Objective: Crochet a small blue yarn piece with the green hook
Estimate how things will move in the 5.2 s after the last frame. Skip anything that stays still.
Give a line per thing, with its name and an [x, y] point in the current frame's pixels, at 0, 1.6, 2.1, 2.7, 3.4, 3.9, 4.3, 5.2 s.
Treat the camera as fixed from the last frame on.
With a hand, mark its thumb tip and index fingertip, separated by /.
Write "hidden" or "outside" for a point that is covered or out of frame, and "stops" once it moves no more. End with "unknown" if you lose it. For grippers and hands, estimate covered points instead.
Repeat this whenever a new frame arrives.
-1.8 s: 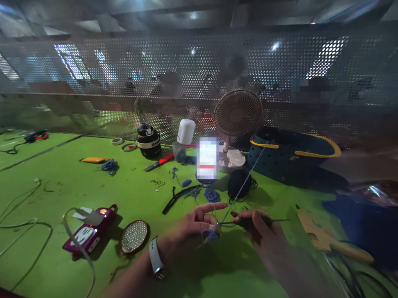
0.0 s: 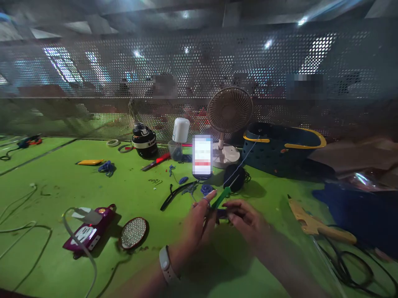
green-handled crochet hook: [221, 198] [218, 193] [211, 186] [221, 196] [219, 194] [237, 206] [238, 206] [249, 208]
small blue crochet piece: [221, 214] [222, 214] [212, 207] [217, 212] [215, 212] [219, 214] [218, 211] [226, 214]
left hand: [214, 213]/[216, 192] [214, 205]/[214, 213] [209, 197]/[208, 207] [215, 204]/[214, 214] [212, 202]/[211, 214] [230, 222]/[220, 211] [226, 217]/[223, 215] [228, 226]/[225, 224]

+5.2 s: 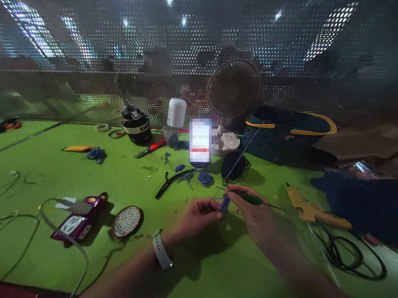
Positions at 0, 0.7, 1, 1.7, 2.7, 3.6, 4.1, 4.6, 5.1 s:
green-handled crochet hook: [249, 198] [248, 201] [244, 198] [240, 199] [218, 187] [210, 186] [211, 185] [206, 183] [212, 185]
left hand: [226, 216]/[223, 214] [223, 204]/[220, 207] [218, 201]/[217, 205] [210, 195]/[211, 202] [215, 200]/[212, 212] [213, 201]/[215, 204] [216, 198]/[216, 201] [211, 195]/[212, 203] [217, 199]/[215, 202]
right hand: [227, 191]/[229, 190] [227, 194]/[227, 192] [224, 201]/[226, 188] [225, 203]/[222, 192] [219, 203]/[220, 204] [221, 196]/[222, 201] [223, 199]/[225, 205] [222, 201]/[218, 206] [223, 199]/[222, 208]

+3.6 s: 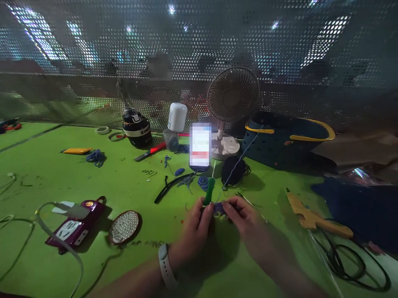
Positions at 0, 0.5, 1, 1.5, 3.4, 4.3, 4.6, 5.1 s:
green-handled crochet hook: [210, 191] [212, 190] [206, 188] [212, 190] [217, 189] [211, 183] [216, 187] [236, 200]
small blue crochet piece: [219, 209] [222, 205] [217, 206] [219, 209] [216, 213] [212, 210] [213, 214] [217, 209]
left hand: [214, 206]/[215, 209] [216, 203]/[216, 207] [211, 200]/[212, 208] [217, 204]/[215, 208] [212, 198]/[207, 212] [209, 193]/[207, 208] [212, 195]/[207, 209] [208, 194]/[212, 185]
right hand: [222, 202]/[222, 207] [223, 205]/[226, 211] [222, 207]/[219, 212] [223, 205]/[222, 213] [224, 200]/[221, 217] [213, 216]/[214, 224] [215, 218]/[217, 213] [229, 196]/[229, 197]

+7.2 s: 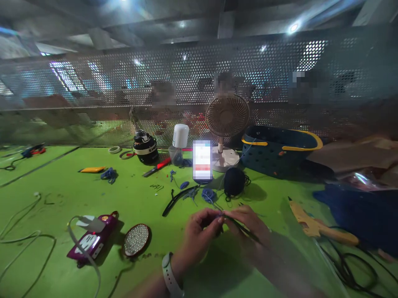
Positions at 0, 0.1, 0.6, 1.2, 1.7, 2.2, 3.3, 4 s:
green-handled crochet hook: [241, 226] [242, 224] [252, 214] [251, 221] [245, 230] [245, 229] [255, 218] [263, 202]
small blue crochet piece: [221, 219] [222, 219] [239, 214] [237, 221] [222, 227] [220, 225] [205, 229] [220, 228]
left hand: [226, 219]/[224, 222] [227, 220]/[225, 222] [208, 204]/[217, 198] [207, 215]/[212, 227] [225, 220]/[223, 200] [225, 218]/[209, 187] [214, 220]/[219, 199] [226, 226]/[225, 211]
right hand: [227, 224]/[223, 217] [231, 219]/[226, 213] [239, 208]/[239, 207] [239, 217]/[239, 213] [232, 225]/[228, 219] [232, 222]/[225, 219] [241, 217]/[241, 214] [249, 198]/[248, 194]

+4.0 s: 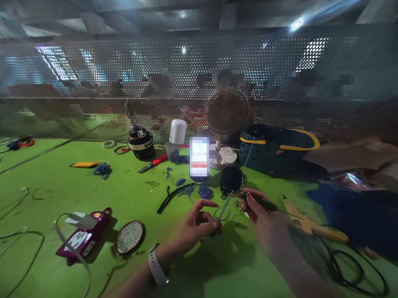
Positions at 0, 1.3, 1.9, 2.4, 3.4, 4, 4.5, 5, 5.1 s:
green-handled crochet hook: [260, 201] [244, 218] [251, 212] [254, 213] [251, 210] [254, 215] [257, 211] stops
small blue crochet piece: [216, 226] [218, 231] [219, 230] [217, 231] [211, 232] [210, 232] [211, 235] [233, 220] [236, 227]
left hand: [222, 225]/[221, 209] [226, 239]/[220, 223] [227, 236]/[224, 235] [226, 235]/[225, 237] [225, 220]/[216, 225] [223, 221]/[215, 228] [223, 223]/[220, 224] [228, 232]/[220, 222] [232, 237]/[222, 221]
right hand: [246, 196]/[245, 193] [222, 227]/[228, 231] [226, 215]/[233, 222] [230, 214]/[234, 222] [229, 207]/[234, 217] [227, 223]/[236, 227] [230, 209]/[237, 219] [233, 206]/[235, 218] [231, 208]/[233, 219]

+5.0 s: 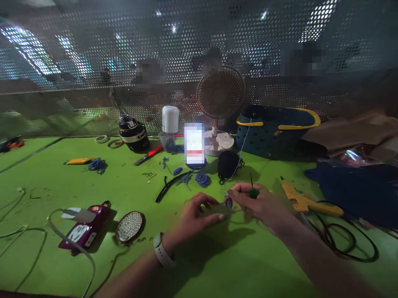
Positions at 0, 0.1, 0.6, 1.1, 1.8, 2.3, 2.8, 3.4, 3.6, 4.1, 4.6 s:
green-handled crochet hook: [254, 193] [253, 195] [254, 190] [256, 188] [248, 199] [246, 197] [257, 188] [243, 226] [243, 226] [243, 226] hidden
small blue crochet piece: [228, 204] [232, 210] [221, 210] [222, 213] [220, 213] [218, 213] [205, 198] [202, 201] [203, 202] [202, 202] [208, 214]
white thread snips: hidden hidden hidden hidden hidden hidden [251, 199] [248, 198] [247, 192] [236, 196] [232, 212]
left hand: [225, 215]/[217, 206] [228, 219]/[219, 205] [225, 212]/[227, 213] [228, 216]/[229, 219] [227, 215]/[228, 222] [224, 214]/[224, 222] [208, 197]/[208, 201] [208, 200]/[210, 200] [208, 200]/[211, 199] [205, 205]/[210, 212] [211, 217]/[214, 227]
right hand: [227, 190]/[231, 201] [226, 193]/[229, 203] [230, 184]/[233, 194] [231, 181]/[231, 190] [229, 208]/[237, 211] [229, 204]/[235, 208] [244, 192]/[237, 188] [255, 206]/[249, 204] [250, 200]/[249, 202] [238, 190]/[237, 209] [227, 205]/[243, 222]

